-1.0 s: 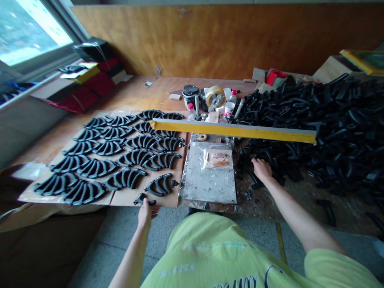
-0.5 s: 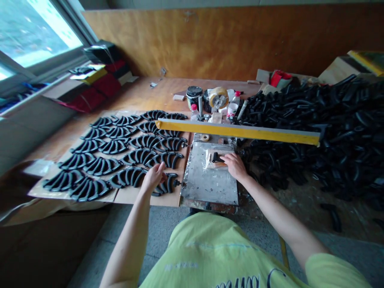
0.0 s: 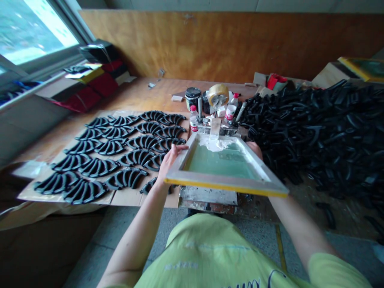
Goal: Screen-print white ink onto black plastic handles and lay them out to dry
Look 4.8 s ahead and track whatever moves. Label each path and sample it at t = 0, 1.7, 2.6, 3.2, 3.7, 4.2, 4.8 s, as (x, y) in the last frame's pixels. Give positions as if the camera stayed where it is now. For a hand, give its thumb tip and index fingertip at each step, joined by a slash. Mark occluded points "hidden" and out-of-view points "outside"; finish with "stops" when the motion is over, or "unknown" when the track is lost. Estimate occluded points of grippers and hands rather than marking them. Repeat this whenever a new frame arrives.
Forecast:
yellow-edged screen printing frame: (221, 162) (235, 139) (224, 133) stops
black plastic handle: hidden (219, 159) (144, 203) (144, 193) hidden hidden hidden
black plastic handle: (327, 213) (327, 213) (327, 213) (327, 213) (328, 208) (381, 223) (280, 188)
left hand: (176, 146)/(187, 149) (177, 129)/(186, 132) (140, 201)/(148, 209) (161, 194)/(154, 208) (225, 187)/(217, 195) (251, 190)/(241, 195) (264, 205)/(253, 205)

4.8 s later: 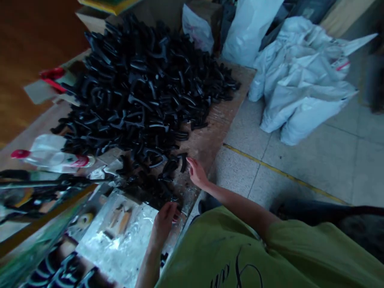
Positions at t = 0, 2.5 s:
left hand: (177, 204)/(179, 206) (195, 242)/(196, 235)
right hand: (190, 169)/(185, 159) (180, 189)/(174, 189)

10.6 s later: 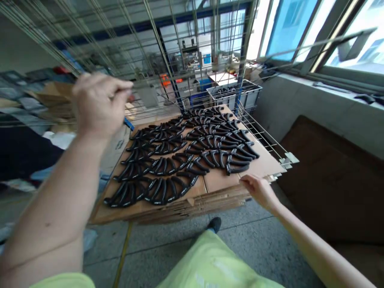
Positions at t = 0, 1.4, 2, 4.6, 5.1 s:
taped cardboard sheet: (333, 184) (333, 184) (333, 184) outside hidden
wire drying rack shelf: (150, 44) (180, 140) (180, 142) (235, 128) (235, 128)
left hand: (137, 106)/(133, 100) (175, 182)/(178, 182) (175, 181)/(178, 181) (287, 213)/(282, 218) outside
right hand: (240, 181)/(239, 184) (178, 198)/(176, 199) (178, 189)/(177, 191) outside unknown

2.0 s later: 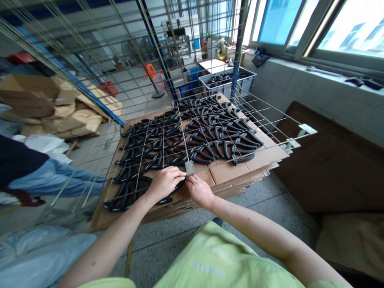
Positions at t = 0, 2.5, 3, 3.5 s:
taped cardboard sheet: (336, 160) outside hidden hidden
wire drying rack shelf: (180, 136) (237, 117) (237, 117) hidden
left hand: (183, 177)/(186, 176) (292, 195)/(287, 200) outside/(341, 282) outside
right hand: (186, 185)/(185, 186) outside unknown

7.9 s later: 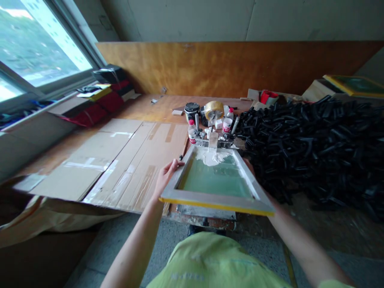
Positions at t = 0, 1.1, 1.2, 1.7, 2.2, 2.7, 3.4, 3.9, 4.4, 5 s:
yellow-edged screen printing frame: (215, 178) (210, 186) (210, 186) (213, 181) (221, 148) (221, 148) (217, 164) (211, 186) (211, 187) (228, 145)
small wooden squeegee: (213, 141) (208, 163) (209, 168) (213, 136) (213, 136) (213, 136) (213, 136) (211, 154) (209, 170) (212, 133)
black plastic handle: hidden hidden hidden hidden (211, 166) (162, 185) stops
black plastic handle: hidden hidden hidden hidden hidden (253, 171) hidden hidden hidden (213, 170)
left hand: (178, 161)/(184, 165) (187, 182)/(186, 178) (187, 182)/(186, 178) (178, 164)/(184, 164) (200, 172)/(204, 175) (166, 187)/(160, 194) (175, 152)/(183, 151) (188, 180)/(186, 174) (188, 180)/(186, 175) (174, 141)/(184, 142)

